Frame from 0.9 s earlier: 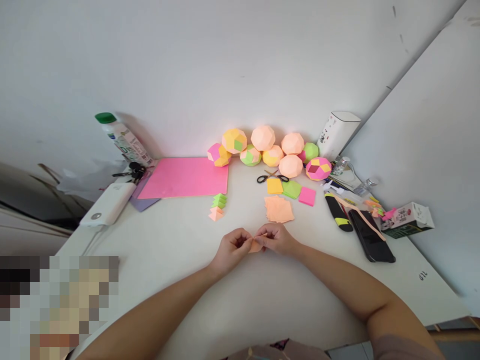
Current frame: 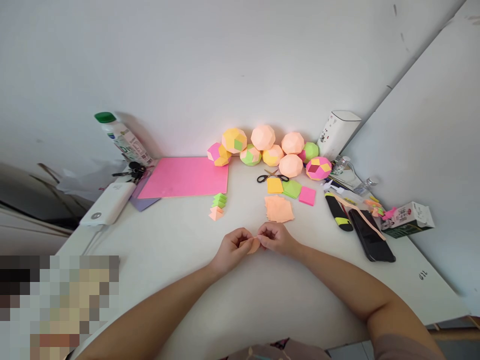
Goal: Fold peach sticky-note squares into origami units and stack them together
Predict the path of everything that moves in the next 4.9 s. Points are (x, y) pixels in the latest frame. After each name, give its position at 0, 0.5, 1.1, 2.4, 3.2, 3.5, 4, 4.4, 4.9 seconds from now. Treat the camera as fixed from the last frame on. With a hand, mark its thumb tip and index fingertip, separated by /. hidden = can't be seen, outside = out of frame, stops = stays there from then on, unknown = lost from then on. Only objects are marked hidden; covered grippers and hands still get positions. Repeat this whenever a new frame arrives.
left hand: (254, 239)/(250, 244) (253, 242)/(249, 245) (245, 228)/(248, 240) (252, 239)/(257, 227) (253, 237)/(259, 235) (254, 237)/(259, 237) (252, 235)/(255, 236) (254, 235)/(255, 234) (254, 234)/(252, 231)

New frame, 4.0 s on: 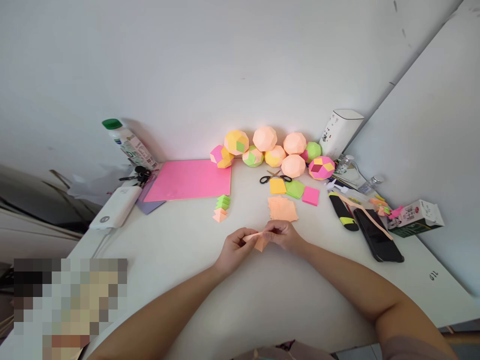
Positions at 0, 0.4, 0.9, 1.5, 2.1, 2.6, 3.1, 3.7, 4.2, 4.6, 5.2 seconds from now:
left hand: (257, 236)/(259, 237) (258, 236)/(259, 235) (258, 236)/(256, 232) (257, 234)/(255, 238) (252, 231)/(251, 235) (253, 235)/(249, 240) (255, 239)/(253, 242) (252, 236)/(250, 239) (256, 239)/(253, 245) (251, 233)/(247, 239) (244, 225)/(247, 228)

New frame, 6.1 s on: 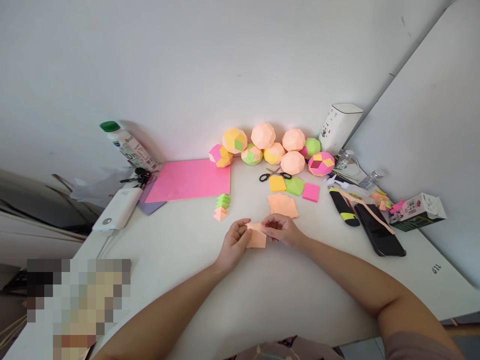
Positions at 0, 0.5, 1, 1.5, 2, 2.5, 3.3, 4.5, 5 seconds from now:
peach sticky-note square: (257, 235) (257, 239) (257, 239) (257, 240) (257, 240) (256, 239) (259, 241) stops
left hand: (252, 228)/(250, 222) (256, 235)/(256, 225) (256, 236)/(258, 226) (256, 236)/(258, 226) (257, 236)/(258, 227) (256, 234)/(256, 227) (258, 235)/(258, 238) (259, 237)/(246, 248) (257, 234)/(255, 242)
right hand: (263, 230)/(263, 227) (262, 232)/(259, 230) (261, 234)/(258, 233) (261, 235)/(258, 233) (261, 235)/(257, 234) (259, 238)/(256, 235) (259, 235)/(259, 237) (262, 238)/(266, 242) (261, 240)/(266, 241)

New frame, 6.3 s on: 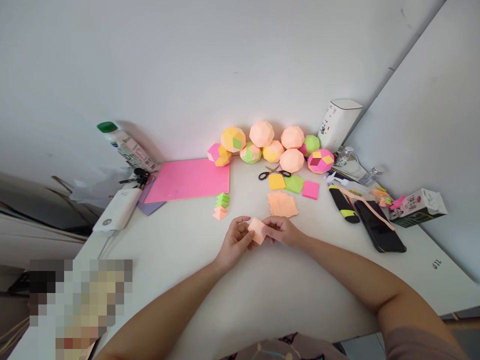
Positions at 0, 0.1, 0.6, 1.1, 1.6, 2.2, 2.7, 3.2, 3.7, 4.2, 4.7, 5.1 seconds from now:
left hand: (254, 230)/(249, 220) (252, 229)/(249, 220) (258, 234)/(257, 228) (257, 233)/(257, 229) (258, 233)/(257, 228) (259, 234)/(258, 228) (259, 235)/(258, 226) (258, 232)/(258, 232) (256, 231)/(259, 237) (257, 231)/(260, 234) (256, 233)/(262, 229) (256, 233)/(262, 231)
right hand: (262, 230)/(261, 231) (262, 230)/(259, 226) (262, 231)/(258, 226) (262, 231)/(259, 228) (262, 231)/(259, 229) (263, 232)/(259, 230) (262, 233)/(258, 230) (260, 235)/(258, 232) (260, 234)/(259, 233) (259, 236)/(259, 237) (259, 234)/(259, 240) (260, 234)/(262, 242)

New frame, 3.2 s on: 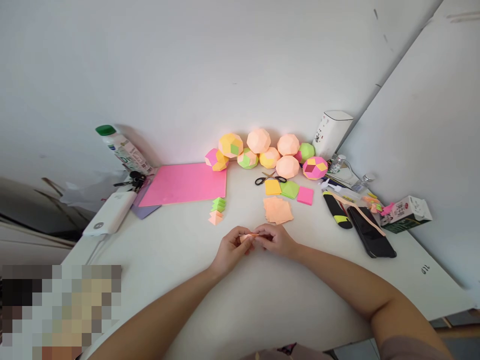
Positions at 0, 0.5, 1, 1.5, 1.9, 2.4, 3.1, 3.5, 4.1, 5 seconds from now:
peach sticky-note square: (250, 237) (249, 237) (250, 237) (249, 237) (249, 237) (249, 239) (249, 238) (251, 239) (254, 244) (256, 246)
left hand: (253, 237)/(253, 237) (251, 235)/(254, 242) (252, 236)/(255, 239) (250, 237)/(257, 234) (251, 237)/(257, 235) (253, 238)/(252, 242) (252, 238)/(253, 240) (252, 239)/(251, 243) (256, 242)/(247, 250) (255, 242)/(247, 249)
right hand: (255, 239)/(252, 237) (255, 238)/(254, 238) (253, 240)/(253, 241) (254, 239)/(254, 245) (255, 239)/(256, 247) (255, 240)/(257, 247) (254, 238)/(255, 243) (255, 242)/(257, 246) (259, 245)/(262, 249) (260, 245)/(264, 250)

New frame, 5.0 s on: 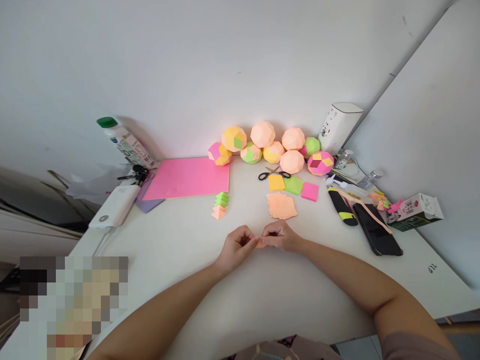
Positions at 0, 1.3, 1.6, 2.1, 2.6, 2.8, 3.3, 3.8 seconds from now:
peach sticky-note square: (259, 242) (252, 228) stops
left hand: (258, 237)/(251, 244) (248, 227)/(250, 238) (248, 227)/(251, 238) (249, 228)/(250, 241) (254, 232)/(253, 248) stops
right hand: (263, 240)/(268, 245) (258, 240)/(256, 231) (259, 237)/(257, 232) (263, 231)/(259, 234) (265, 229)/(262, 233) (265, 230)/(262, 233) stops

